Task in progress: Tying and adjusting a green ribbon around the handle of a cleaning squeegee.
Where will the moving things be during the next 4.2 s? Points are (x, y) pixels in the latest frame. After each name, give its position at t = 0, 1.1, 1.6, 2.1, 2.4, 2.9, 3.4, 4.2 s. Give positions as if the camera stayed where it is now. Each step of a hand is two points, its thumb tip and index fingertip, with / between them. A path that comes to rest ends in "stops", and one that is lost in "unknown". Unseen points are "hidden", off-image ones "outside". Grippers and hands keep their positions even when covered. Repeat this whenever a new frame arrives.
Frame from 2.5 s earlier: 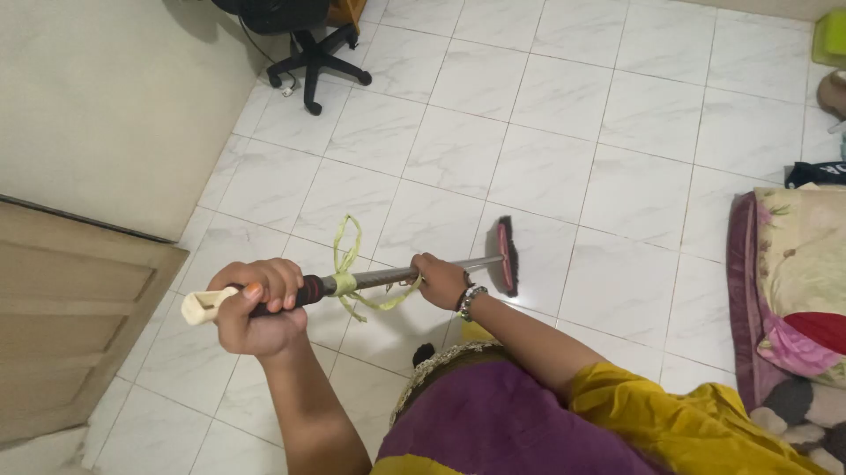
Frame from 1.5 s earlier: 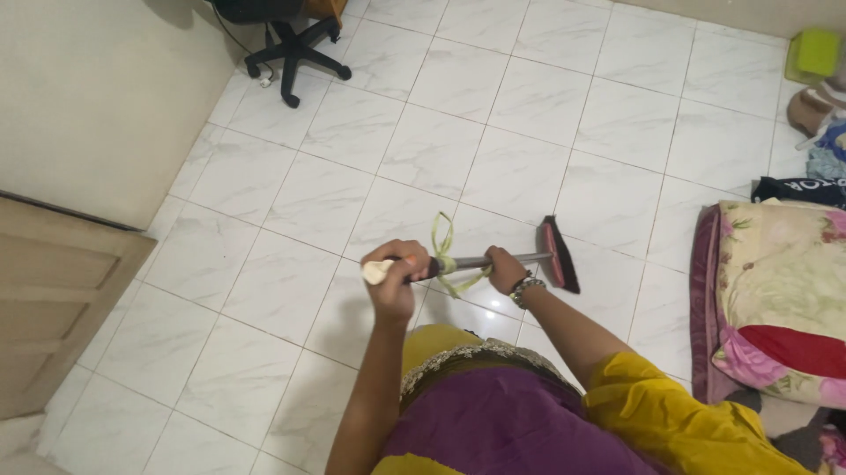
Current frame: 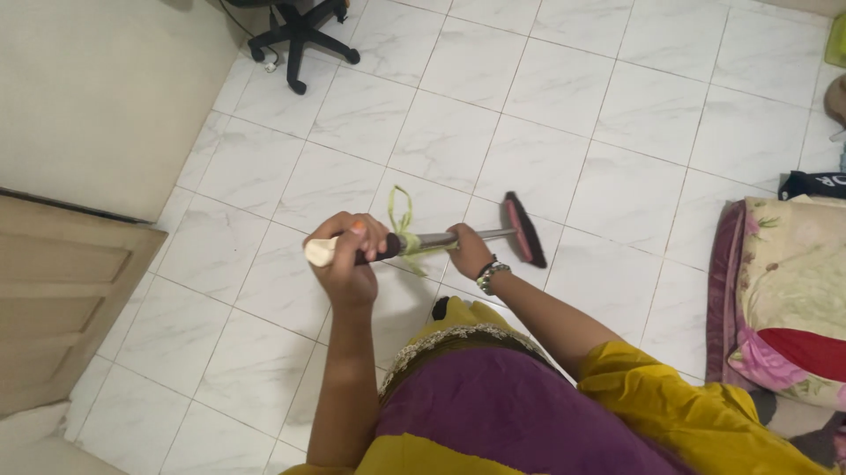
long-handled broom with pink and black head and green ribbon: (439, 240) (525, 204) (430, 244) (415, 256) (457, 243) (415, 261) (445, 251) (538, 234)
left hand: (359, 228)/(359, 250) (479, 209)/(486, 216) (351, 235)/(358, 261) (274, 278)/(289, 298) (357, 244)/(363, 262) (320, 256)/(329, 277) (310, 252)/(321, 274) (486, 216)/(482, 237)
right hand: (450, 247)/(451, 231) (535, 212)/(535, 200) (438, 252)/(437, 241) (428, 259)/(433, 252) (465, 245)/(470, 237) (424, 268)/(426, 260) (462, 258)/(460, 247) (536, 246)/(540, 238)

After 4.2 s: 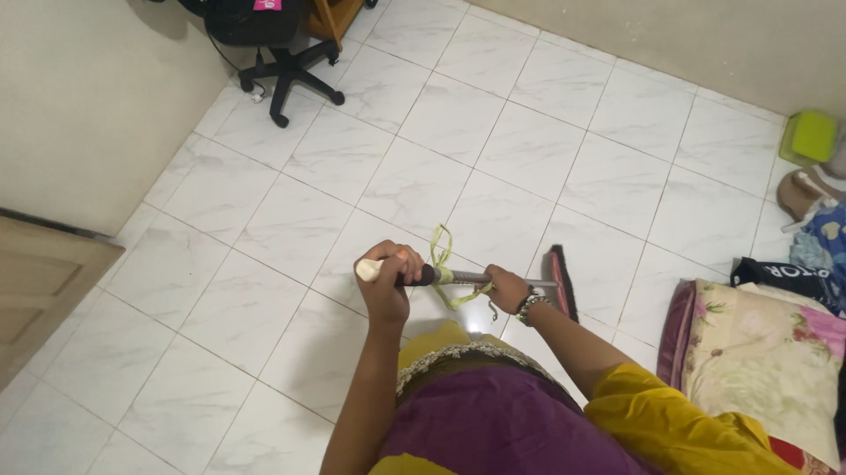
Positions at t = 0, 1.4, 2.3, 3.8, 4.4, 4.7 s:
long-handled broom with pink and black head and green ribbon: (472, 277) (411, 277) (364, 283) (381, 278) (342, 317) (297, 353)
left hand: (402, 255)/(397, 274) (334, 283)/(338, 296) (222, 313)/(231, 324) (273, 318)/(274, 331) (246, 368)/(253, 370) (147, 449)/(161, 456)
right hand: (482, 288)/(487, 281) (439, 274)/(433, 269) (402, 281)/(397, 275) (415, 273)/(413, 266) (377, 306)/(369, 300) (336, 336)/(333, 328)

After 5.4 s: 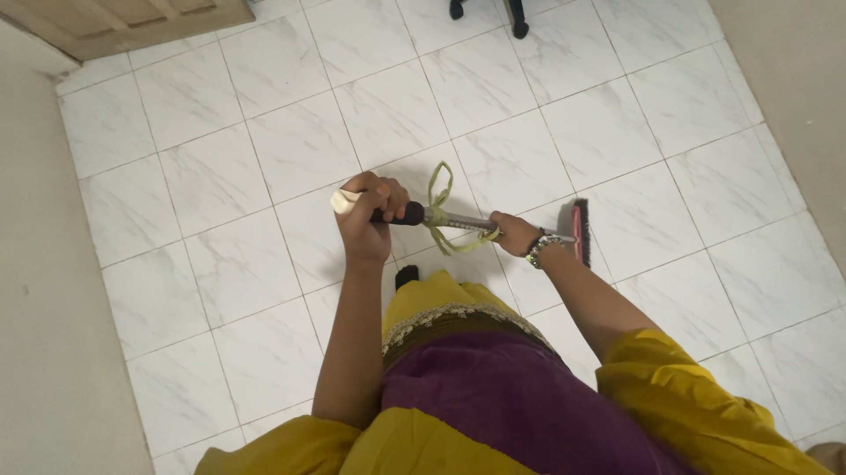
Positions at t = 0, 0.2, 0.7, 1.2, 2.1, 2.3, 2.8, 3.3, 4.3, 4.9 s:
long-handled broom with pink and black head and green ribbon: (471, 223) (447, 226) (390, 232) (499, 234) (434, 230) (453, 226) (514, 221) (427, 227) (542, 206) (466, 208)
left hand: (382, 191)/(377, 208) (371, 206)/(371, 219) (258, 243)/(269, 253) (407, 209)/(406, 229) (339, 220)/(344, 237) (332, 211)/(339, 233) (464, 201)/(464, 217) (338, 213)/(344, 234) (509, 179)/(510, 192) (368, 201)/(379, 215)
right hand: (487, 237)/(492, 228) (463, 238)/(463, 230) (412, 233)/(411, 226) (524, 247)/(518, 237) (441, 231)/(439, 223) (466, 227)/(470, 223) (521, 226)/(522, 220) (437, 230)/(439, 224) (555, 218)/(546, 211) (477, 214)/(474, 206)

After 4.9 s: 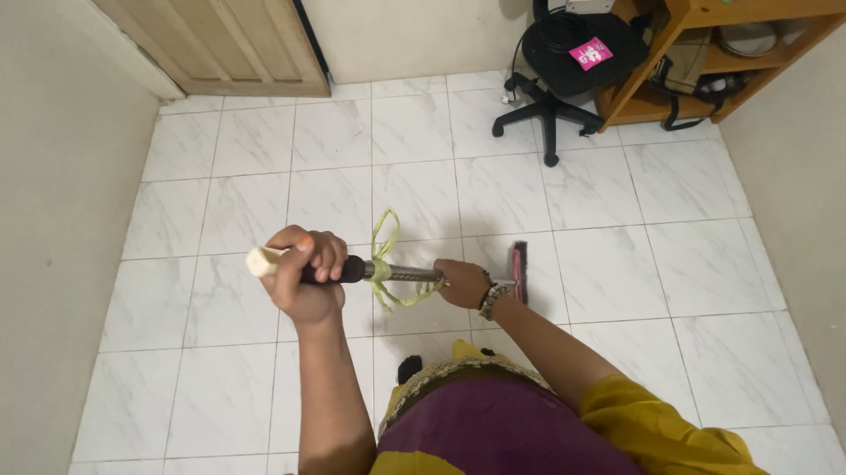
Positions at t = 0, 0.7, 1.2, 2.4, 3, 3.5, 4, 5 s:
long-handled broom with pink and black head and green ribbon: (415, 274) (489, 294) (444, 289) (388, 281) (344, 279) (320, 267) (294, 277) (331, 296)
left hand: (303, 242)/(310, 255) (433, 252)/(429, 275) (366, 274)/(368, 297) (300, 267)/(299, 287) (196, 202)/(196, 231) (211, 217)/(202, 242) (84, 233)/(94, 253) (213, 291)/(217, 301)
right hand: (440, 286)/(440, 279) (499, 308)/(500, 302) (456, 294)/(455, 287) (415, 282)/(407, 276) (387, 306)/(388, 295) (354, 280)/(351, 271) (346, 291)/(347, 286) (362, 299)/(359, 291)

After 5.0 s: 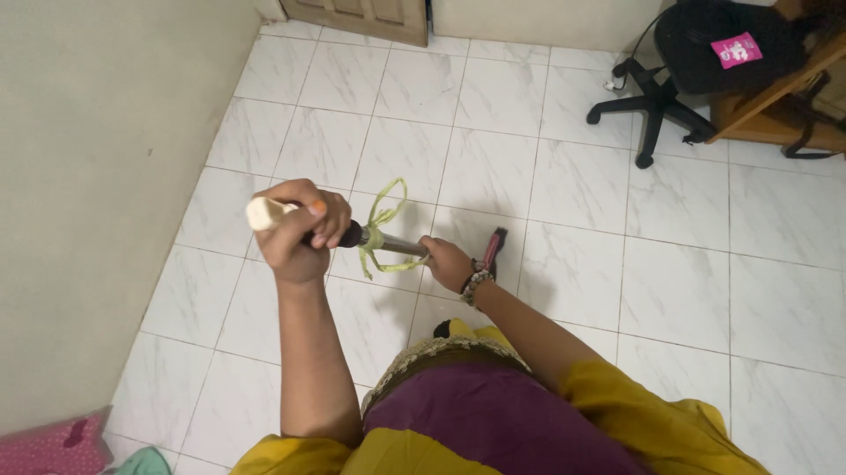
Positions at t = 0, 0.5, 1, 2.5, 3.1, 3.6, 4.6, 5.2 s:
long-handled broom with pink and black head and green ribbon: (404, 247) (425, 270) (445, 286) (329, 229) (302, 230) (325, 235) (227, 184) (252, 153)
left hand: (317, 209)/(320, 220) (294, 190)/(292, 220) (370, 213)/(363, 234) (204, 141)/(201, 163) (99, 138)/(103, 169) (204, 150)/(196, 175) (50, 62)/(52, 84) (124, 50)/(111, 68)
right hand: (423, 259)/(421, 250) (452, 289)/(451, 285) (462, 306)/(464, 299) (370, 257)/(373, 249) (358, 252)/(357, 245) (370, 263)/(373, 257) (294, 229)/(298, 219) (311, 199)/(312, 187)

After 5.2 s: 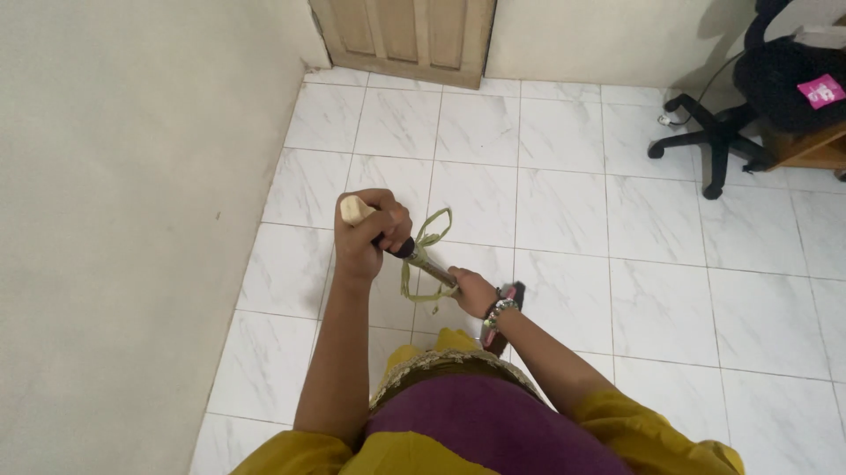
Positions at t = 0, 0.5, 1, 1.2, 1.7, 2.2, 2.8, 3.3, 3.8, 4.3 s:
long-handled broom with pink and black head and green ribbon: (438, 272) (420, 228) (400, 213) (371, 195) (314, 167) (321, 192) (316, 154) (236, 130) (237, 143) (217, 108)
left hand: (392, 215)/(377, 234) (334, 127)/(331, 151) (344, 117)/(327, 135) (294, 106)/(278, 126) (175, 58)/(173, 80) (246, 79)/(229, 94) (222, 63)/(216, 72) outside (112, 36)/(106, 49) outside/(42, 15)
right hand: (452, 294)/(450, 281) (442, 261)/(442, 249) (419, 257)/(422, 244) (397, 233)/(401, 223) (361, 209)/(362, 199) (347, 239)/(352, 223) (351, 194)/(355, 181) (291, 193)/(295, 178) (288, 193)/(290, 179) (289, 157)/(286, 143)

